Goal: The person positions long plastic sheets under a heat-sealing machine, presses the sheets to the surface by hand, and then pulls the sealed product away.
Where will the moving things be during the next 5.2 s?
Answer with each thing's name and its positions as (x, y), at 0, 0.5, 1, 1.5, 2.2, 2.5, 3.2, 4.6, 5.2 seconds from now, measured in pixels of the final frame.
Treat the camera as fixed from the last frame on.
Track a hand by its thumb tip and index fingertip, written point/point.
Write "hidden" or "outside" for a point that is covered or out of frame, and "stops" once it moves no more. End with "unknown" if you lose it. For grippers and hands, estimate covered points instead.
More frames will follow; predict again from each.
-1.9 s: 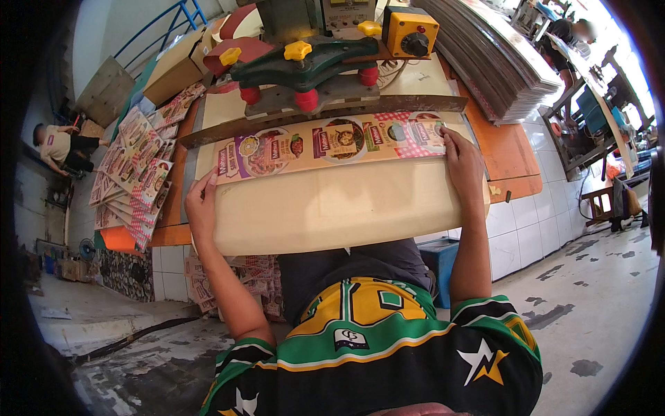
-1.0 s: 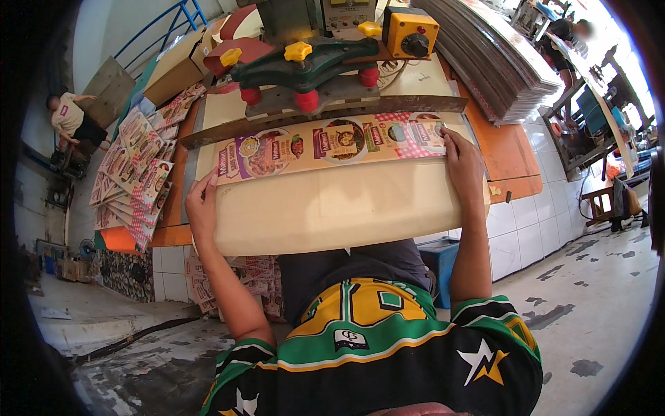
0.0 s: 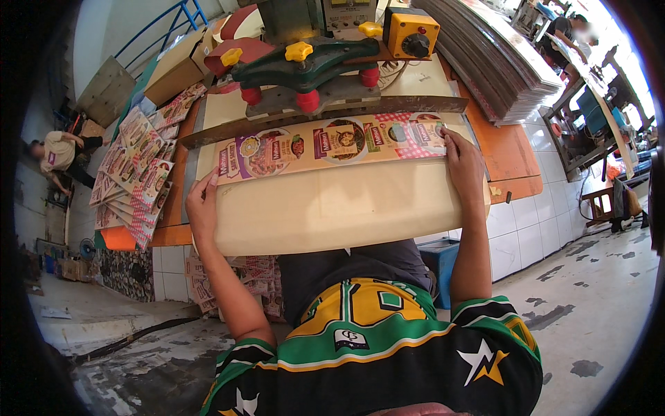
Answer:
left hand: (214, 176)/(213, 167) (214, 176)/(213, 167) (219, 160)/(217, 149) (218, 160)/(219, 145) (218, 159)/(219, 146) (218, 158)/(218, 145) (216, 156)/(213, 147) (190, 165)/(166, 155) (187, 165)/(166, 157)

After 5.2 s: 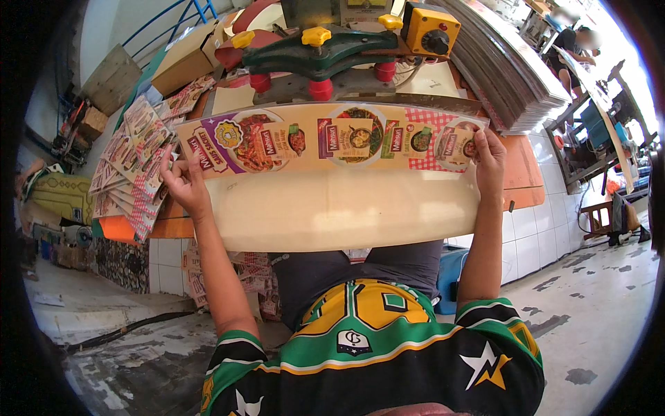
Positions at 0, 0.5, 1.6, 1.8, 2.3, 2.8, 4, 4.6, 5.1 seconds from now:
long printed Mahsuri plastic sheet: (330, 138) (335, 145) (350, 244) (354, 248) (363, 264) (362, 276) (370, 291) (367, 284) (372, 306)
left hand: (193, 156)/(171, 147) (193, 151)/(178, 141) (215, 234)/(208, 218) (332, 249)/(315, 211) (358, 252)/(350, 243) (361, 267)/(347, 262) (364, 296)/(352, 289) (368, 285)/(355, 272) (364, 311)/(353, 300)
right hand: (479, 132)/(467, 130) (473, 133)/(466, 131) (433, 188)/(431, 186) (399, 223)/(404, 213) (373, 264)/(375, 250) (370, 282)/(369, 265) (369, 300)/(363, 286) (371, 289)/(368, 278) (376, 308)/(368, 296)

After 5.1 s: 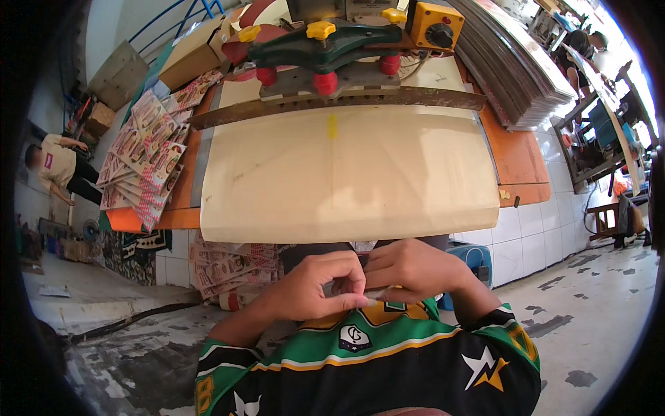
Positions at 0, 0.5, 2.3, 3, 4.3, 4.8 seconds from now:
long printed Mahsuri plastic sheet: (374, 297) (372, 311) (379, 315) (394, 229) (450, 171) (325, 190)
left hand: (366, 302)/(355, 291) (365, 321)/(355, 309) (348, 335)/(338, 331) (109, 217)/(114, 220) (170, 256)/(171, 233) (211, 223)/(216, 192)
right hand: (378, 300)/(371, 288) (380, 307)/(366, 299) (400, 309)/(369, 305) (573, 191)/(565, 181) (570, 185)/(561, 175) (506, 186)/(496, 180)

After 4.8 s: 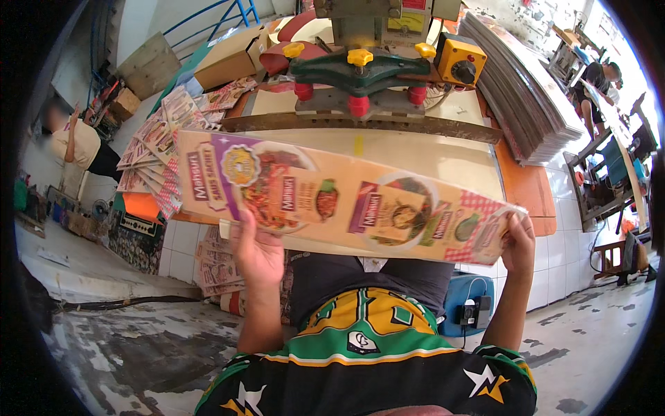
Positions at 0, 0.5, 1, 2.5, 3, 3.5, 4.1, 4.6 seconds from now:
long printed Mahsuri plastic sheet: (348, 203) (209, 225) (317, 232) (324, 219) (324, 209) (320, 193) (328, 196) (329, 201)
left hand: (236, 218)/(244, 191) (115, 207)/(114, 180) (300, 209)/(303, 193) (306, 192)/(306, 172) (302, 156)/(301, 136) (279, 134)/(281, 111) (294, 142)/(296, 122) (293, 149)/(295, 128)
right hand: (514, 216)/(505, 210) (440, 249)/(436, 244) (394, 215)/(393, 192) (386, 198)/(380, 197) (371, 210)/(368, 208) (373, 215)/(371, 209) (376, 214)/(381, 211) (380, 220)/(380, 228)

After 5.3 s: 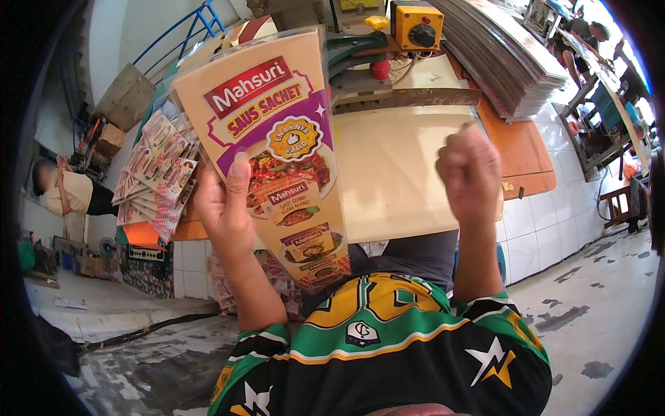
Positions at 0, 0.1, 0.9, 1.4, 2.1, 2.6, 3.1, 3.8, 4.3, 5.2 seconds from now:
long printed Mahsuri plastic sheet: (288, 198) (293, 196) (304, 196) (316, 196) (314, 202) (325, 204) (365, 206) (357, 195) (331, 195) (353, 193)
thin clear plastic trim strip: hidden hidden hidden hidden hidden hidden (528, 93) (463, 85) hidden hidden
right hand: (472, 131)/(460, 146) (388, 185)/(379, 164) (360, 203)/(361, 200) (358, 202)/(367, 196) (374, 193)/(368, 174) (479, 126)/(469, 135) (603, 97)/(595, 63) (470, 101)/(462, 92) (546, 87)/(533, 78) (461, 75)/(448, 70)

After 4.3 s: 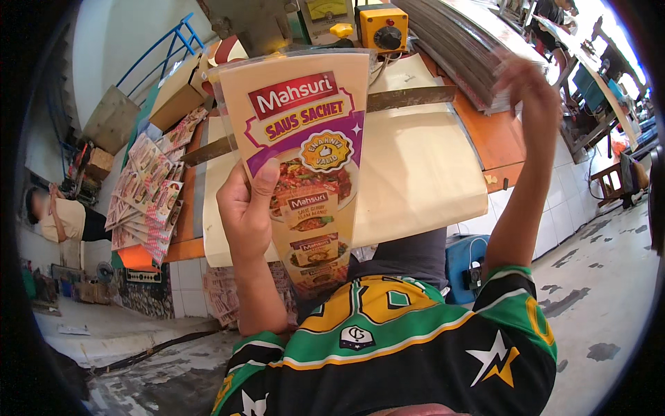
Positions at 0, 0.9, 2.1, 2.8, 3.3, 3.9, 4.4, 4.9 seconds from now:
long printed Mahsuri plastic sheet: (309, 206) (329, 203) (285, 209) (127, 194) (145, 183) (142, 170) (155, 166) (146, 172)
left hand: (271, 161)/(279, 144) (303, 165)/(308, 145) (296, 266)/(297, 260) (111, 206)/(113, 200) (171, 191)/(166, 182) (172, 175)/(167, 171) (143, 174)/(140, 170) (174, 229)/(167, 217)
right hand: (523, 75)/(509, 67) (428, 73)/(416, 69) (405, 182)/(404, 185) (440, 163)/(440, 172) (437, 164)/(438, 173) (438, 169)/(438, 173) (436, 173)/(435, 179) (527, 81)/(539, 65)

